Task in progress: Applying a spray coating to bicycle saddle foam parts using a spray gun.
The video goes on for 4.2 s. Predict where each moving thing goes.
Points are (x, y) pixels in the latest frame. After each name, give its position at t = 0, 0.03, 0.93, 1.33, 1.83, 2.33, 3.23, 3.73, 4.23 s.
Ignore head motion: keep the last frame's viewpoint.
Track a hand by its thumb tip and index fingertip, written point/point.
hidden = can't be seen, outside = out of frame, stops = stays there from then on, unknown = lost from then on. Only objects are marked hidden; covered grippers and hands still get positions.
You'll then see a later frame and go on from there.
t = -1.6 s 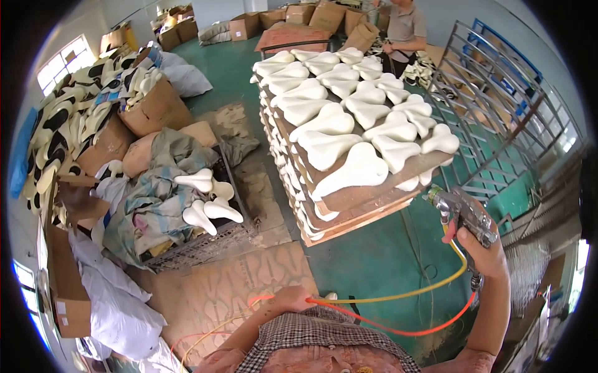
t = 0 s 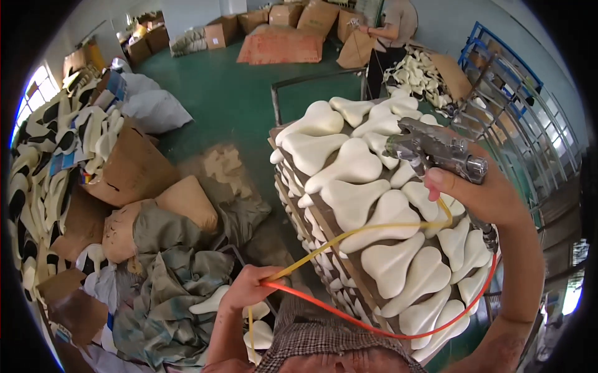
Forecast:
metal spray gun: (439, 155) (423, 142) (374, 88) (408, 71) (415, 74) (434, 87) (455, 118) (403, 147) (470, 152)
yellow and orange hoses: (350, 278) (342, 265) (332, 229) (346, 219) (359, 227) (376, 233) (389, 278) (359, 280) (392, 309)
left hand: (280, 289)/(282, 277) (278, 280)/(282, 269) (266, 248)/(278, 244) (271, 244)/(280, 242) (278, 248)/(287, 245) (285, 251)/(293, 250) (292, 269)/(306, 266) (282, 274)/(296, 271) (291, 281)/(306, 278)
right hand: (437, 176)/(430, 151) (418, 163)/(412, 136) (360, 96)/(368, 84) (389, 78)/(423, 80) (400, 77)/(427, 78) (415, 90)/(442, 94) (437, 135)/(456, 133) (393, 164)/(396, 135) (457, 166)/(467, 156)

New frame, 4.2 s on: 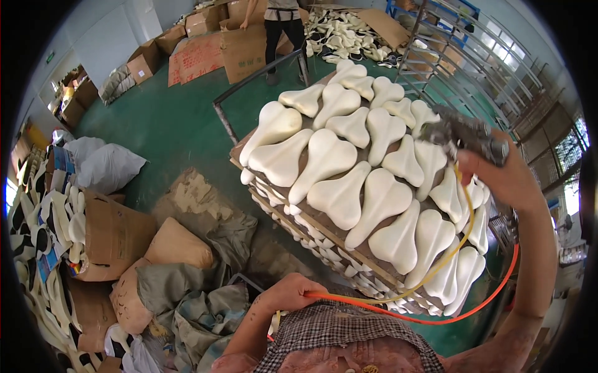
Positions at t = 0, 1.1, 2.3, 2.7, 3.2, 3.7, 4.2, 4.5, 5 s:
metal spray gun: (465, 138) (509, 209) (482, 241) (499, 246) (513, 253) (528, 215) (530, 237) (522, 270) (529, 257)
yellow and orange hoses: (425, 302) (480, 311) (447, 351) (452, 351) (460, 346) (473, 330) (471, 339) (463, 355) (466, 355)
left hand: (315, 300)/(327, 291) (387, 342)/(387, 333) (353, 367)/(354, 359) (359, 365)/(359, 358) (370, 362)/(372, 355) (377, 356)/(382, 349) (375, 358)/(381, 350) (369, 365)/(374, 359) (370, 366)/(375, 360)
right hand: (459, 161)/(459, 137) (509, 227)/(496, 205) (477, 269)/(472, 227) (486, 276)/(481, 249) (511, 268)/(508, 250) (521, 221)/(518, 224) (519, 252)/(517, 248) (511, 288)/(512, 279) (521, 272)/(520, 259)

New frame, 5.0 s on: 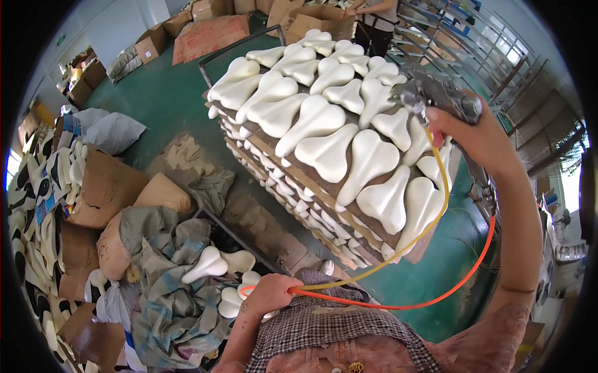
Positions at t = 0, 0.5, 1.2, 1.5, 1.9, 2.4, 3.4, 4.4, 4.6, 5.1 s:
metal spray gun: (439, 97) (459, 113) (442, 190) (476, 202) (490, 204) (502, 138) (518, 198) (524, 147) (520, 162) (526, 221)
yellow and orange hoses: (406, 282) (424, 275) (409, 310) (432, 312) (454, 293) (483, 258) (488, 304) (511, 249) (506, 252) (506, 283)
left hand: (294, 292)/(302, 287) (306, 291)/(314, 286) (300, 311)/(309, 305) (311, 311)/(319, 306) (346, 300)/(354, 293) (376, 296)/(379, 290) (395, 334)/(392, 332) (434, 296)/(431, 294) (432, 298)/(428, 297) (426, 320)/(423, 319)
right hand: (430, 111)/(434, 111) (453, 123)/(456, 123) (439, 211)/(432, 172) (471, 225)/(463, 188) (489, 227)/(480, 184) (499, 150)/(493, 131) (513, 217)/(507, 191) (523, 159)/(516, 146) (522, 177)/(513, 160) (528, 237)/(520, 217)

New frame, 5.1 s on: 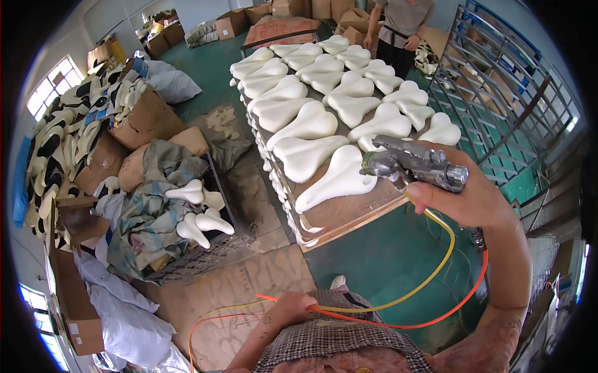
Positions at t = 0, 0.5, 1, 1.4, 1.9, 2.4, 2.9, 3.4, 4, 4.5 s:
metal spray gun: (415, 164) (447, 149) (475, 142) (491, 142) (494, 183) (492, 187) (460, 215) (456, 213) (501, 183) (504, 191)
yellow and orange hoses: (416, 310) (434, 309) (466, 271) (470, 272) (457, 320) (442, 339) (429, 337) (433, 321) (484, 251) (472, 216)
left hand: (310, 309)/(310, 310) (317, 309)/(318, 309) (361, 292)/(359, 292) (361, 301)/(358, 301) (342, 327)/(340, 325) (330, 331)/(329, 330) (323, 331)/(323, 330) (332, 321)/(332, 320) (384, 233)/(381, 228) (345, 192)/(347, 189)
right hand: (416, 189)/(407, 161) (443, 169)/(442, 145) (479, 150)/(472, 135) (488, 153)/(484, 138) (492, 194)/(488, 181) (485, 205)/(483, 197) (451, 240)/(446, 202) (452, 240)/(442, 205) (502, 199)/(493, 177) (503, 187)/(499, 189)

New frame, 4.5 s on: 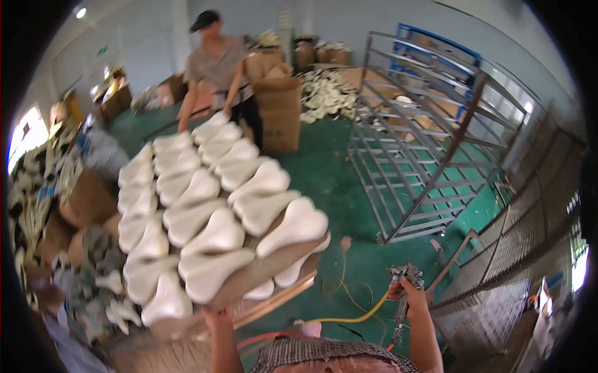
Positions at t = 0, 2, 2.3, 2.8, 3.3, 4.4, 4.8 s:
metal spray gun: (406, 283) (402, 236) (208, 359) (96, 316) (101, 287) (137, 136) (128, 141)
yellow and orange hoses: (346, 326) (387, 283) outside outside (122, 356) (107, 208) (106, 206)
wooden board of white foam saddles: (210, 214) (411, 42) hidden hidden hidden hidden hidden
left hand: (203, 302)/(210, 297) (377, 204)/(382, 209) outside/(270, 372) outside (100, 360)/(104, 365) (100, 237)/(102, 242) (104, 237)/(106, 243)
right hand: (404, 278)/(398, 281) (407, 240)/(397, 244) (227, 354)/(209, 371) (96, 309)/(92, 317) (96, 293)/(100, 281) (134, 142)/(139, 143) (125, 145)/(130, 146)

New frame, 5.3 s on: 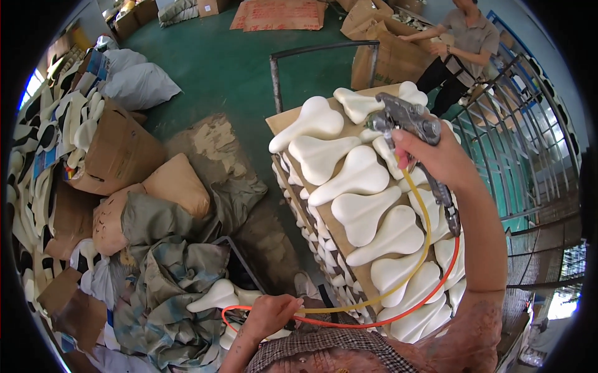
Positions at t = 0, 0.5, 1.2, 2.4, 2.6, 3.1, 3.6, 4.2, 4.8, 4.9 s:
metal spray gun: (406, 119) (377, 127) (432, 120) (499, 190) (501, 205) (498, 254) (442, 300) (469, 242) (497, 242) (503, 250)
yellow and orange hoses: (397, 301) (380, 321) (397, 313) (417, 343) (412, 357) outside outside outside outside outside
left hand: (300, 302)/(296, 306) (290, 318)/(287, 320) (297, 317)/(294, 319) (315, 350)/(311, 336) (317, 357)/(310, 344) (317, 369)/(307, 358) outside/(302, 366) (306, 372)/(295, 360) (315, 370)/(305, 358) (316, 370)/(306, 359)
right hand: (399, 132)/(402, 138) (366, 144)/(372, 144) (420, 127)/(423, 135) (485, 196)/(485, 204) (491, 211)/(490, 218) (482, 265)/(482, 263) (433, 315)/(435, 303) (446, 259)/(447, 248) (485, 250)/(485, 250) (491, 257)/(490, 257)

